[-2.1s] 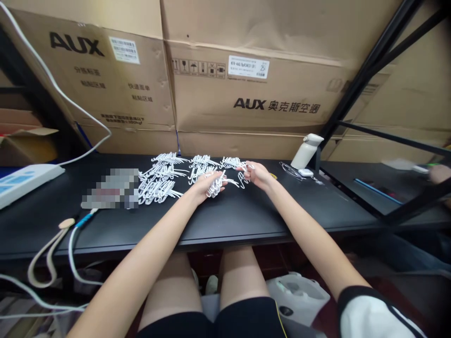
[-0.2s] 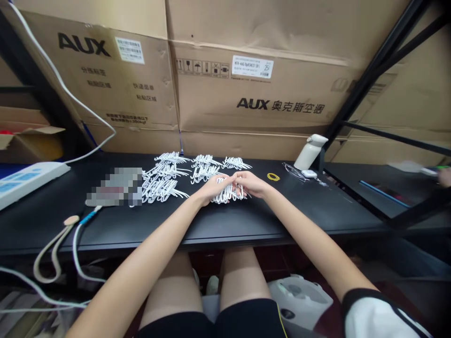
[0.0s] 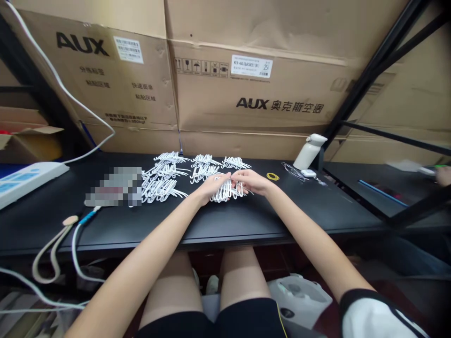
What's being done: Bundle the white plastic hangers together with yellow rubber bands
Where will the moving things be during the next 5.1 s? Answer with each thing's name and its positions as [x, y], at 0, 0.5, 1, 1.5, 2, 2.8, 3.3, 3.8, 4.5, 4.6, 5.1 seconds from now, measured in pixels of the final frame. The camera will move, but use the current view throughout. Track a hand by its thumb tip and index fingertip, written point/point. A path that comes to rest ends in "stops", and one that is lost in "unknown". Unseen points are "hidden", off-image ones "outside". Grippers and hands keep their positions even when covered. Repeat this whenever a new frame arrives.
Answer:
bunch of small white plastic hangers: [225, 191] [224, 189] [222, 190] [220, 188] [221, 185] [218, 186] [214, 183] [217, 185] [221, 187] stops
small white plastic hanger: [240, 189] [240, 188] [236, 189] [235, 188] [236, 185] [241, 185] [240, 178] [242, 177] [237, 178] [235, 179] hidden
left hand: [234, 174]/[235, 183] [228, 176]/[230, 179] [230, 173]/[229, 178] [227, 174]/[228, 177] [228, 174]/[229, 173] [227, 173]/[228, 175] [216, 169]/[217, 170] [223, 172]/[222, 174] [228, 173]/[230, 173] stops
right hand: [230, 178]/[232, 182] [230, 180]/[233, 185] [230, 180]/[228, 180] [231, 181]/[227, 179] [234, 177]/[230, 175] [236, 179]/[232, 175] [241, 173]/[238, 169] [244, 165]/[242, 165] [235, 174]/[231, 173] [233, 174]/[230, 173] [229, 178]/[227, 176]

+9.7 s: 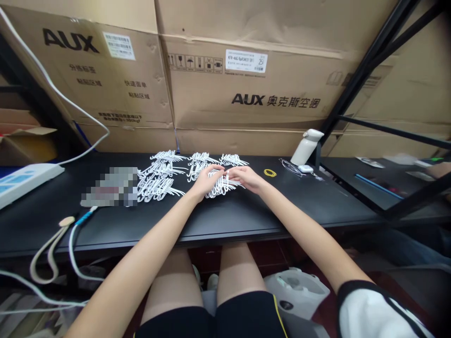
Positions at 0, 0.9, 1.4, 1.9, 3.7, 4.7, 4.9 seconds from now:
right hand: [227, 174]/[226, 175] [226, 172]/[225, 174] [228, 172]/[226, 174] [230, 170]/[229, 172] [234, 158]/[231, 165] [240, 169]/[239, 178] [243, 175]/[240, 177]

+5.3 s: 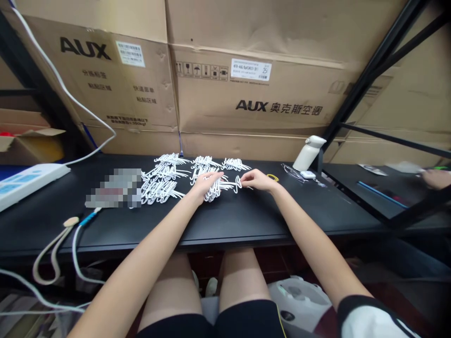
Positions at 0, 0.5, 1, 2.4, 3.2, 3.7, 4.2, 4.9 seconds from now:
bunch of small white plastic hangers: [215, 189] [215, 189] [219, 187] [218, 187] [223, 183] [224, 186] [222, 185] [216, 183]
small white plastic hanger: [237, 183] [240, 182] [228, 182] hidden hidden hidden hidden hidden
left hand: [226, 173]/[224, 178] [227, 173]/[224, 179] [228, 172]/[225, 177] [227, 172]/[225, 177] [230, 179]/[226, 179] [231, 182]/[231, 176] unknown
right hand: [241, 186]/[240, 187] [243, 182]/[242, 183] [230, 182]/[230, 184] [225, 192]/[228, 194] [230, 183]/[232, 186] [230, 187]/[233, 187] [227, 188]/[228, 188] [224, 186]/[223, 186]

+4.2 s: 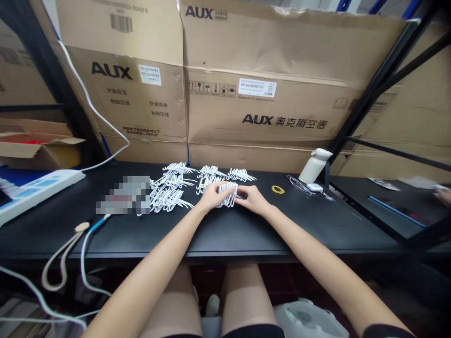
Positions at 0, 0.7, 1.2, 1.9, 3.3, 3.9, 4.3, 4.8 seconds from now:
right hand: [233, 199]/[234, 199] [230, 196]/[229, 196] [233, 196]/[231, 197] [233, 195]/[234, 201] [235, 193]/[233, 192] [230, 199]/[234, 182] stops

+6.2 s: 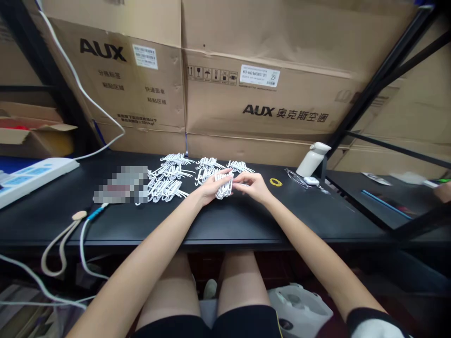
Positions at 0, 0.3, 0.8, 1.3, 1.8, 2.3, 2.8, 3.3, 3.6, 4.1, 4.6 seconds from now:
left hand: [234, 177]/[233, 170] [234, 177]/[232, 172] [234, 175]/[232, 172] [233, 175]/[233, 172] [231, 173]/[231, 174] [227, 172]/[230, 174] [231, 174]/[233, 177] stops
right hand: [233, 186]/[234, 185] [232, 187]/[233, 183] [233, 185]/[232, 183] [232, 184]/[232, 181] [230, 184]/[232, 181] [232, 182]/[232, 181] [233, 179]/[234, 178] [231, 183]/[231, 180] [232, 183]/[231, 182] [232, 182]/[228, 182] [277, 173]/[277, 174]

